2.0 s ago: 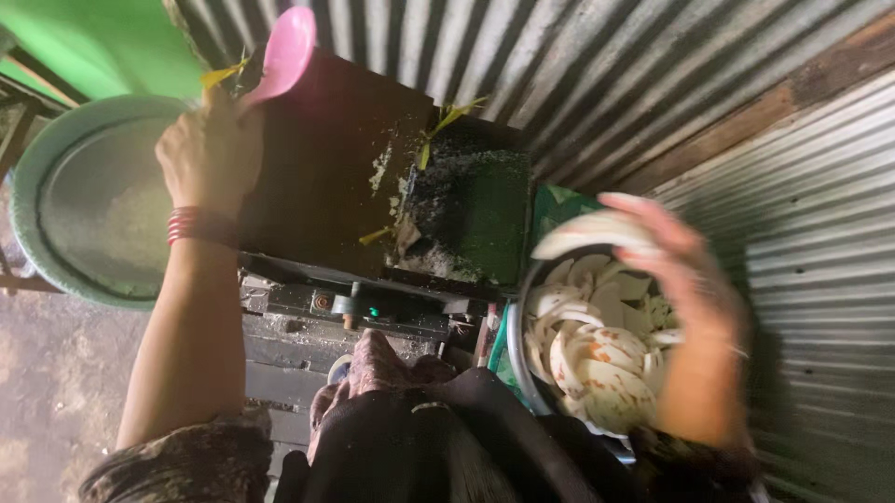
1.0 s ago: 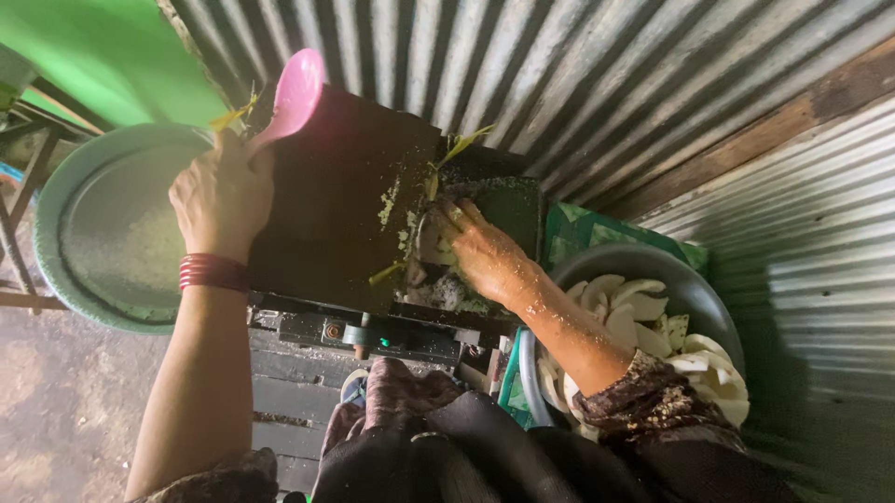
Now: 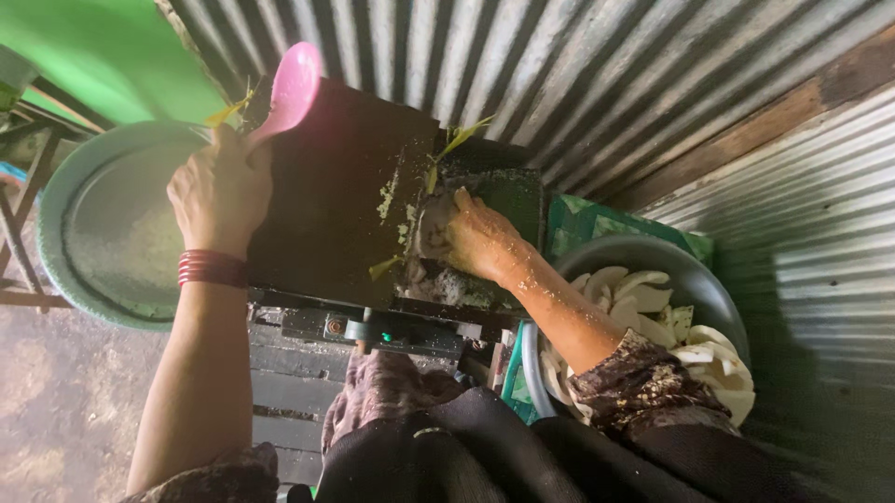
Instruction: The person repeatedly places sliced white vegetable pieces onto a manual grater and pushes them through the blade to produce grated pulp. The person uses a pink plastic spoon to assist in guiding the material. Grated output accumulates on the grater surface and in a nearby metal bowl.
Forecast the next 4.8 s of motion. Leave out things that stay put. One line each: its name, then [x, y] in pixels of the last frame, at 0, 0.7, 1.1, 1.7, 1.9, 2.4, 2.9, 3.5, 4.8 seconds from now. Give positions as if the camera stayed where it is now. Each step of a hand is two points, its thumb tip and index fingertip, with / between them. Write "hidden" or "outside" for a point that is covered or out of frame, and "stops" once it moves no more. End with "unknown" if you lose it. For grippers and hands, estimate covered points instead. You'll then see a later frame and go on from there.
right hand: [451, 253]/[457, 230] [432, 253]/[438, 220] [462, 251]/[452, 211] [438, 259]/[440, 230] [440, 264]/[445, 248] [435, 261]/[443, 243] [472, 246]/[476, 229] [447, 271]/[443, 256] [440, 260]/[447, 249]

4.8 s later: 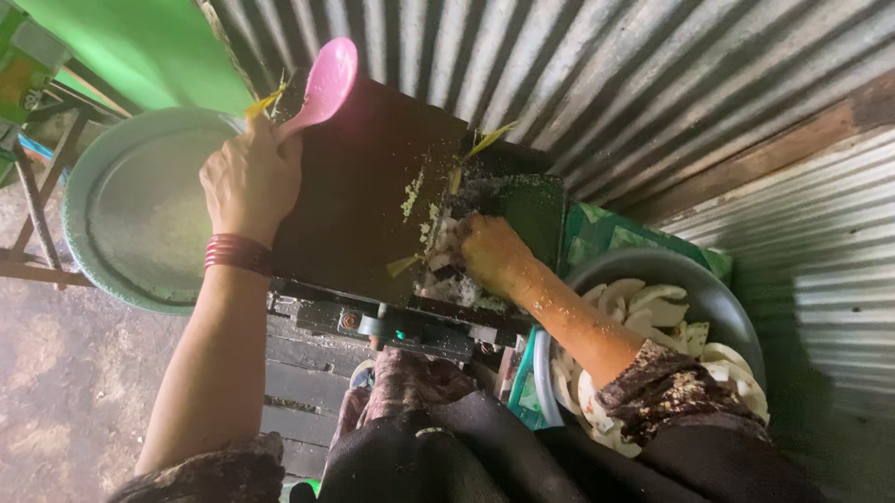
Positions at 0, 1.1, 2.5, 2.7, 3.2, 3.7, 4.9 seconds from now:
right hand: [456, 257]/[464, 246] [457, 255]/[461, 229] [484, 256]/[486, 249] [486, 251]/[483, 244] [477, 248]/[474, 244] [464, 247]/[465, 250] [462, 260]/[465, 255]

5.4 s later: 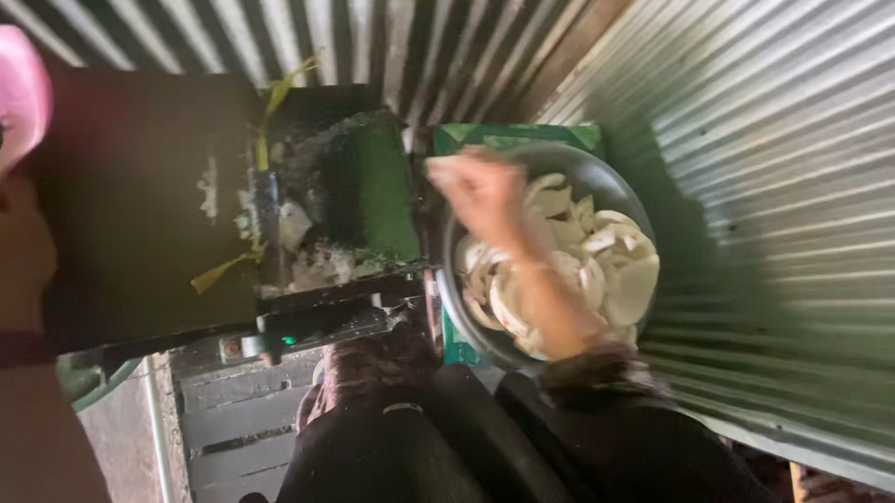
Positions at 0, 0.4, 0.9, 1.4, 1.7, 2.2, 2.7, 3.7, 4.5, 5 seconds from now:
pink plastic spoon: [17, 98] [25, 97] [34, 96] [31, 106] [34, 112] [39, 113] [44, 112] [55, 117] stops
curved white vegetable slice: hidden hidden hidden [399, 170] [302, 214] [306, 205] [304, 217] [309, 218] [316, 242] [316, 235]
right hand: [443, 183]/[442, 171] [548, 213]/[538, 200] [556, 235]/[549, 218] [421, 168]/[410, 145] [333, 220]/[308, 208] [338, 213]/[332, 208] [334, 222]/[320, 213] [327, 220]/[334, 207] [339, 248]/[340, 249] [328, 250]/[342, 235]

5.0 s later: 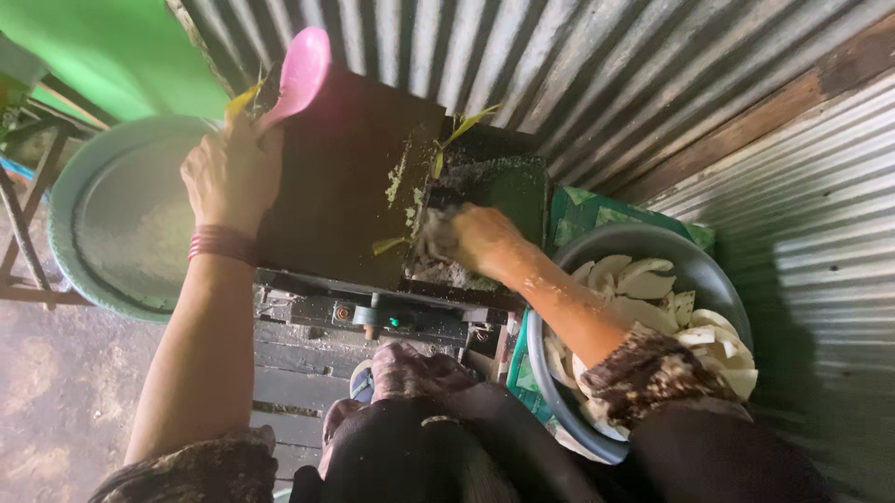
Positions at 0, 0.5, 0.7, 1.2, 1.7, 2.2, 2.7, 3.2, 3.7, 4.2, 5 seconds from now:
pink plastic spoon: [299, 78] [301, 80] [299, 84] [302, 79] [306, 80] [307, 81] [302, 80] [303, 79] [304, 79] [304, 76] [283, 65]
right hand: [444, 249]/[457, 241] [443, 256]/[449, 253] [449, 256]/[451, 252] [460, 253]/[458, 238] [455, 251]/[457, 237] [446, 248]/[452, 235] [464, 248]/[453, 241] [453, 263]/[447, 261] [438, 260]/[449, 253] [434, 256]/[449, 249] [621, 306]/[615, 297]

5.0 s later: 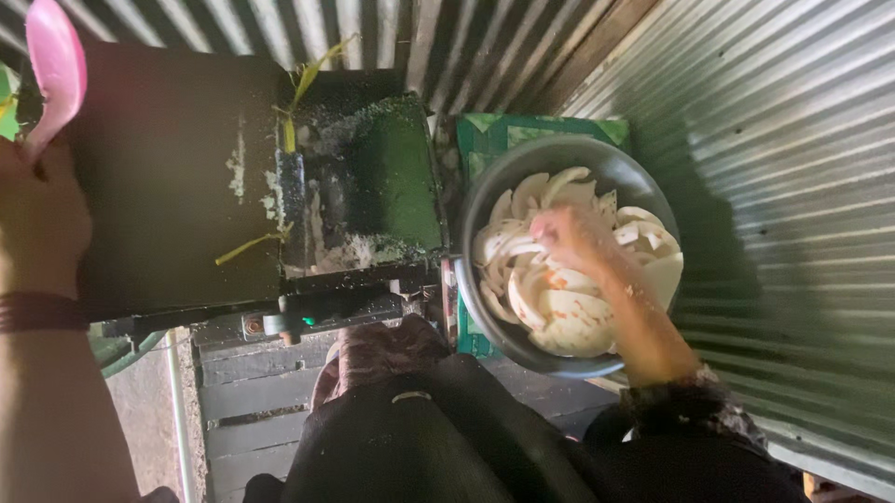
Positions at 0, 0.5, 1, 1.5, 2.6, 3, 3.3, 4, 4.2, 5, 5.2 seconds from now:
pink plastic spoon: [56, 73] [37, 80] [57, 74] [44, 83] [51, 88] [51, 89] [52, 94] [58, 88] [59, 93] stops
broad white vegetable slice: hidden hidden [572, 176] [338, 203] [325, 207] [318, 207] [323, 205] [327, 213] stops
left hand: [52, 150]/[39, 160] [41, 148]/[30, 149] [47, 149]/[21, 177] [37, 153]/outside [43, 160]/[5, 166] [45, 163]/[13, 171] [44, 164]/outside [50, 159]/[11, 166] [50, 157]/[5, 159] [55, 161]/[27, 178] [53, 162]/[13, 165]
right hand: [544, 235]/[537, 227] [482, 262]/[473, 225] [589, 165]/[584, 156] [355, 176]/[318, 176] [351, 212]/[322, 170] [338, 215]/[307, 166] [344, 221]/[352, 197] [349, 222]/[354, 204] [338, 229]/[333, 210] [344, 235]/[347, 207] [349, 239]/[354, 210]

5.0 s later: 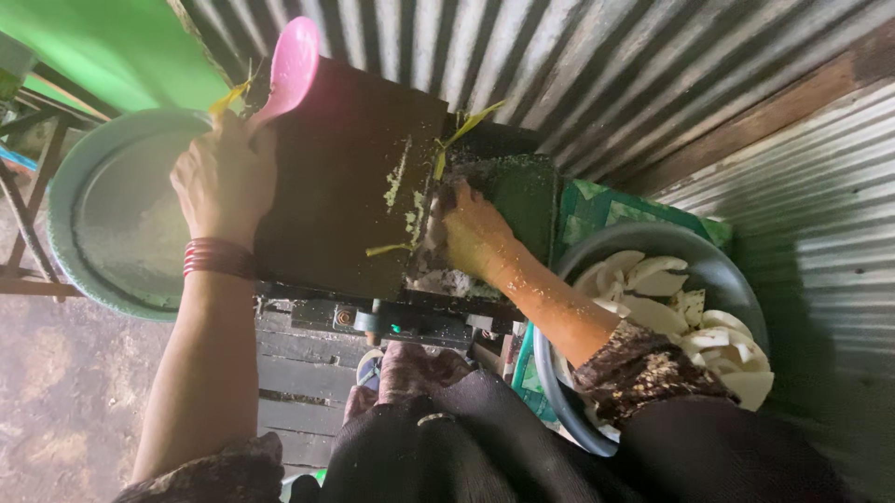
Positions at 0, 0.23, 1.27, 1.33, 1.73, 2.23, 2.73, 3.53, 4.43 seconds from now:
left hand: [264, 124]/[236, 132] [264, 125]/[231, 119] [267, 124]/[235, 122] [266, 123]/[237, 123] [265, 122]/[232, 110] [264, 118]/[229, 114] [263, 122]/[227, 109] [269, 128]/[242, 124] [275, 131]/[238, 128]
right hand: [446, 248]/[455, 224] [450, 253]/[460, 229] [434, 253]/[447, 214] [439, 247]/[447, 203] [448, 228]/[454, 194] [447, 248]/[448, 236] [446, 249]/[443, 231] [453, 240]/[465, 224] [442, 227]/[457, 235]

